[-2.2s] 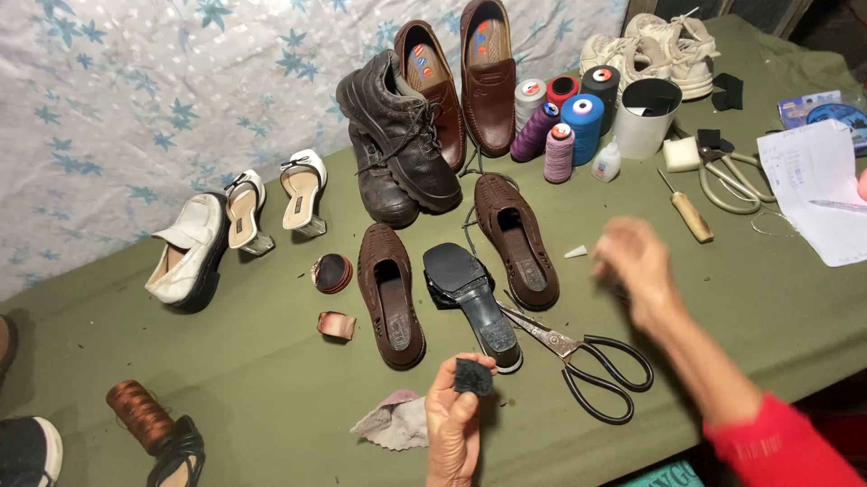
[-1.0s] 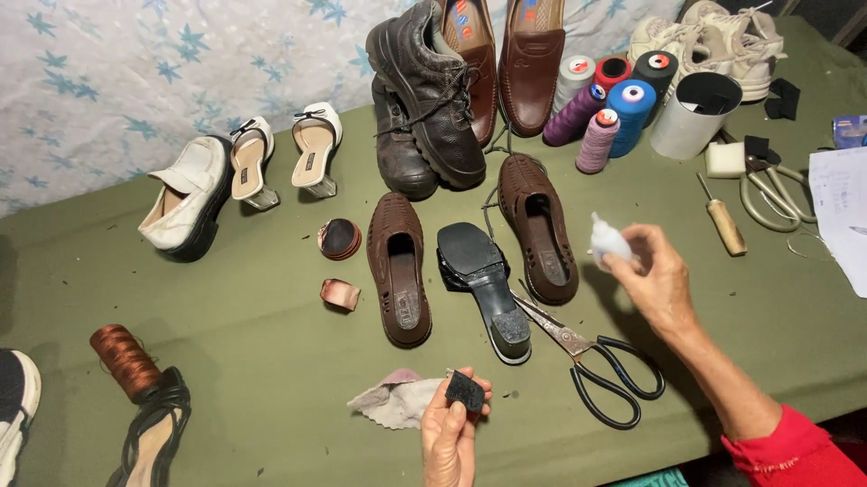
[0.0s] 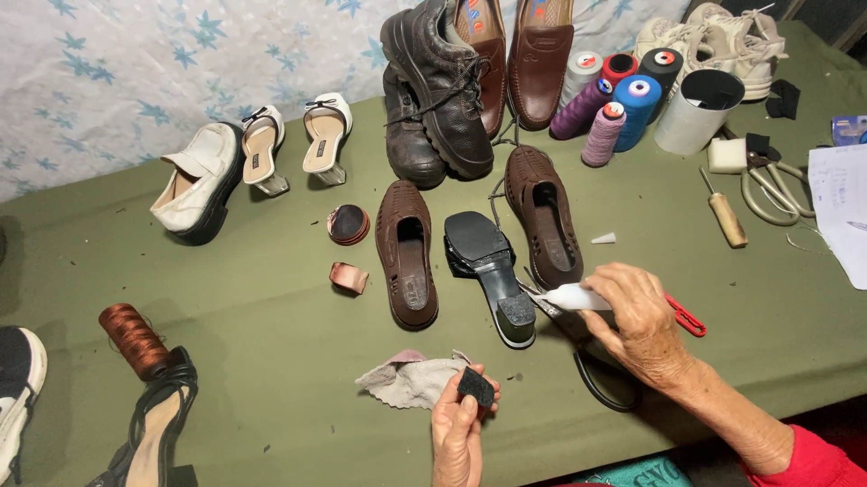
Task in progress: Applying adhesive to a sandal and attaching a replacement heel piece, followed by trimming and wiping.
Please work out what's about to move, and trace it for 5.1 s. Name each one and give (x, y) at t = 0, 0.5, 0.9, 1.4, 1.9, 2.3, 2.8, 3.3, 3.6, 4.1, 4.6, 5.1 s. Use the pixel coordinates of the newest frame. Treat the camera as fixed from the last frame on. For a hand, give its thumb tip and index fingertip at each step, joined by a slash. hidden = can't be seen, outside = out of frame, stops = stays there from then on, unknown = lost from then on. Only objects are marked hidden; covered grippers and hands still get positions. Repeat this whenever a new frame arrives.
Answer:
small white glue bottle: (574, 298) (558, 303) (553, 305) (546, 304) (544, 290) (560, 293) (597, 271) (670, 159) (665, 146) stops
black rubber heel piece: (475, 387) (476, 388) (476, 389) (476, 390) (476, 390) (479, 382) (473, 367) (472, 359) (471, 353) (494, 348) (520, 347) (548, 323)
left hand: (473, 398)/(481, 370) (474, 398)/(481, 373) (474, 399)/(481, 374) (474, 398)/(481, 374) (473, 399)/(480, 374) (477, 390)/(481, 359) (473, 376)/(470, 347) (473, 368)/(469, 338) (473, 362)/(467, 333) (486, 363)/(503, 328) (502, 356)/(524, 331) (527, 362)/(509, 329)
right hand: (585, 306)/(588, 284) (578, 297)/(569, 293) (566, 297)/(563, 296) (549, 297)/(553, 297) (555, 282)/(556, 281) (582, 285)/(571, 285) (596, 290)/(602, 262) (663, 164)/(681, 157) (655, 157)/(678, 149) (680, 174)/(705, 150) (553, 371)/(555, 357) (570, 331)/(567, 329)

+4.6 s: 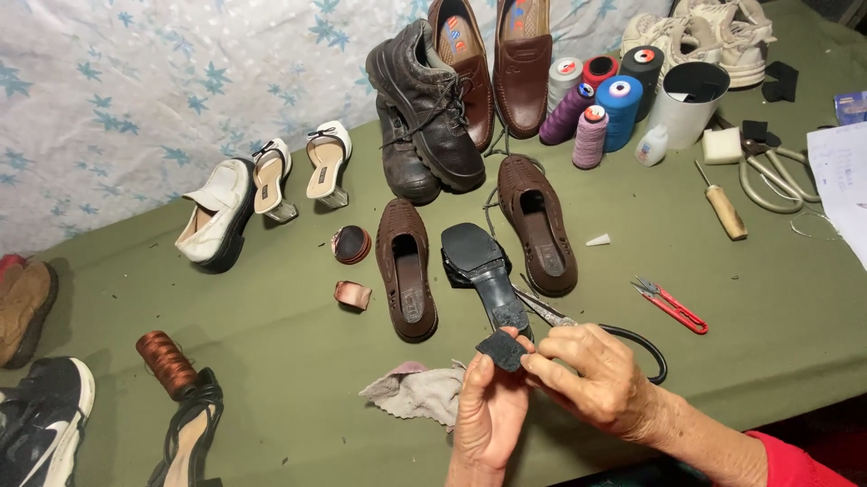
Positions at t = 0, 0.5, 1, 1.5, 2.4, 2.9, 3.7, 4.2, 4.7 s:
black rubber heel piece: (503, 350) (537, 326) (529, 374) (524, 398) (506, 304) (505, 308) (511, 324) (511, 315) (511, 315)
left hand: (489, 360)/(512, 334) (514, 365)/(498, 334) (525, 387)/(522, 346) (504, 399)/(529, 369) (470, 360)/(469, 341) (459, 355)/(458, 336) (483, 340)/(509, 314) (473, 325)/(461, 300) (480, 284)/(482, 288)
right hand: (530, 373)/(531, 359) (559, 333)/(557, 331) (550, 393)/(545, 375) (550, 420)/(535, 399) (530, 293)/(528, 301) (524, 301)/(520, 307) (531, 311)/(524, 317) (547, 291)/(540, 277) (542, 306)/(538, 292)

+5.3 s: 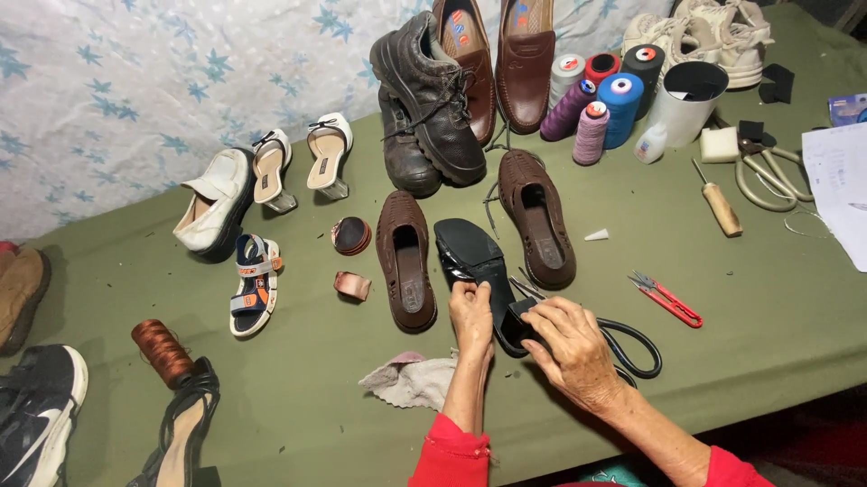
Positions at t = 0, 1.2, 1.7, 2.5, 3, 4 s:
black rubber heel piece: (524, 313) (511, 333) (513, 340) (512, 357) stops
black block-heeled sandal: (484, 280) (476, 292) (461, 290) (471, 296) stops
left hand: (484, 283)/(480, 294) (470, 304)/(463, 306) (459, 304)/(480, 296) (465, 308)/(494, 293) (462, 309)/(512, 309) (468, 308)/(503, 294)
right hand: (525, 339)/(525, 316) (527, 358)/(516, 348) (524, 355)/(522, 330) (529, 376)/(509, 334) (532, 376)/(513, 349) (526, 374)/(516, 348)

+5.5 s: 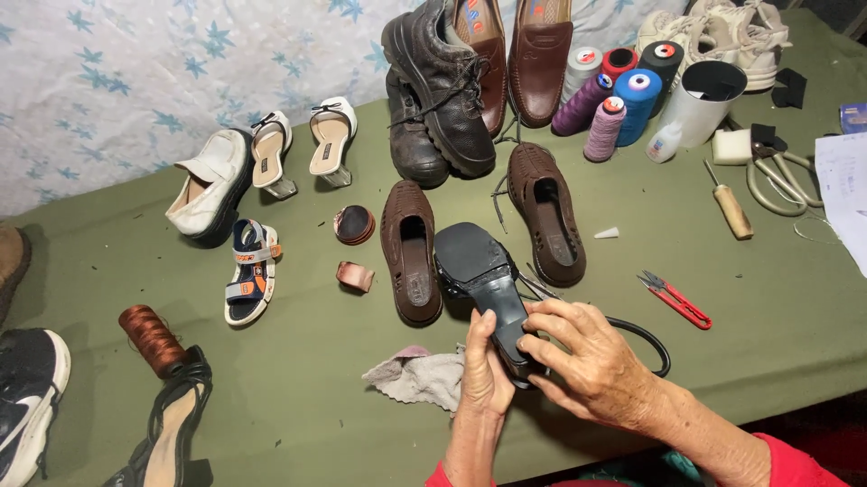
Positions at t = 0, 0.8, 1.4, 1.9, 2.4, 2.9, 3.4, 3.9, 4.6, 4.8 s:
black rubber heel piece: (515, 342) (497, 325) (502, 350) (486, 320) (537, 353) (535, 358) (535, 353) (535, 352) (534, 352) (528, 346)
black block-heeled sandal: (489, 295) (483, 289) (500, 286) (492, 283) (494, 276) (491, 277) (491, 279) (486, 274) (504, 273) (508, 274)
left hand: (491, 314)/(499, 296) (496, 326)/(498, 293) (498, 347)/(495, 291) (485, 319)/(494, 292) (528, 348)/(503, 292) (524, 355)/(481, 309) (527, 348)/(481, 308) (524, 349)/(477, 307) (532, 344)/(522, 288) (528, 337)/(523, 281)
right hand: (531, 370)/(523, 343) (517, 357)/(507, 330) (639, 260)/(638, 226) (602, 288)/(600, 244) (555, 377)/(539, 320) (553, 375)/(537, 323) (553, 367)/(544, 323) (552, 367)/(541, 320) (561, 370)/(542, 318) (585, 336)/(568, 296)

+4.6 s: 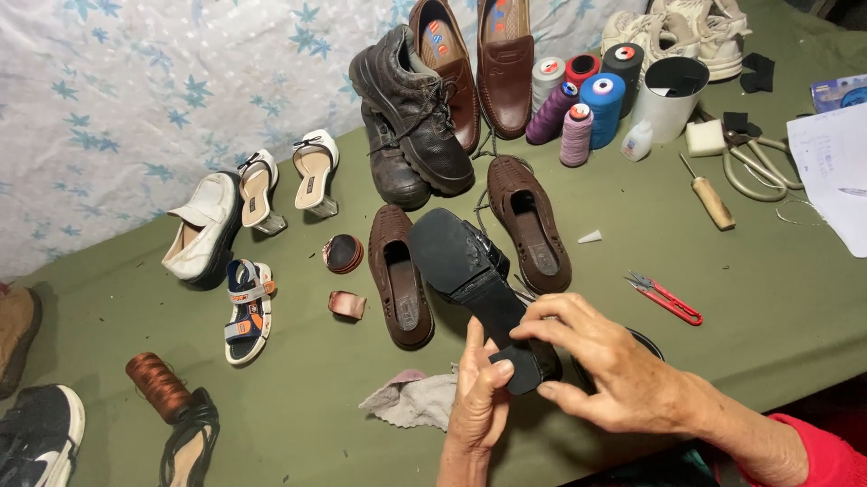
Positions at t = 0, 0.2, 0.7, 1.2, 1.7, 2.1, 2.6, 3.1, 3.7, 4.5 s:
small white glue bottle: (637, 141) (637, 141) (637, 141) (641, 141) (586, 263) (593, 321) (590, 332) (590, 339) (590, 370) (612, 382)
black rubber heel piece: (516, 369) (511, 363) (481, 351) (486, 341) (507, 348) (517, 362) (513, 361) (512, 362) (498, 356) (512, 336)
black block-heeled sandal: (480, 292) (485, 292) (474, 306) (478, 292) (494, 291) (485, 296) (464, 294) (452, 295) (447, 301) (463, 314)
left hand: (511, 362)/(501, 305) (507, 355)/(502, 297) (474, 348)/(465, 317) (482, 335)/(487, 293) (501, 341)/(494, 293) (509, 361)/(476, 318) (506, 360)/(456, 322) (506, 360)/(443, 324) (490, 357)/(439, 323) (498, 345)/(467, 338)
right hand: (539, 387)/(515, 337) (562, 349)/(542, 311) (622, 170)/(663, 153) (633, 151)/(655, 144) (596, 279)/(592, 251) (601, 305)/(584, 294) (592, 308)/(582, 302) (588, 314)/(579, 306) (600, 337)/(583, 327) (636, 367)/(638, 337)

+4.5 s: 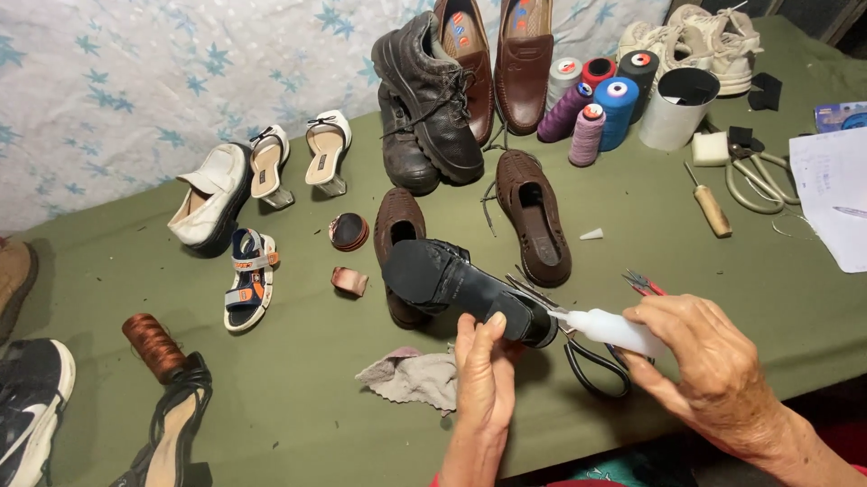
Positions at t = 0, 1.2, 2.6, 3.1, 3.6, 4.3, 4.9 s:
small white glue bottle: (612, 331) (601, 336) (624, 333) (621, 347) (621, 340) (620, 345) (616, 353)
black rubber heel piece: (511, 315) (519, 307) (519, 325) (528, 351) (532, 355) (532, 360) (522, 354)
black block-heeled sandal: (465, 291) (473, 291) (497, 288) (504, 282) (503, 279) (504, 277) (495, 272)
left hand: (498, 320)/(466, 317) (508, 311)/(490, 305) (509, 326)/(487, 310) (520, 345)/(520, 296) (528, 348)/(522, 292) (528, 353)/(520, 292) (518, 347)/(507, 289)
right hand: (629, 344)/(633, 315) (607, 346)/(610, 320) (629, 349)/(630, 314) (620, 363)/(620, 324) (616, 353)/(617, 320) (618, 357)/(613, 326) (613, 369)/(608, 338)

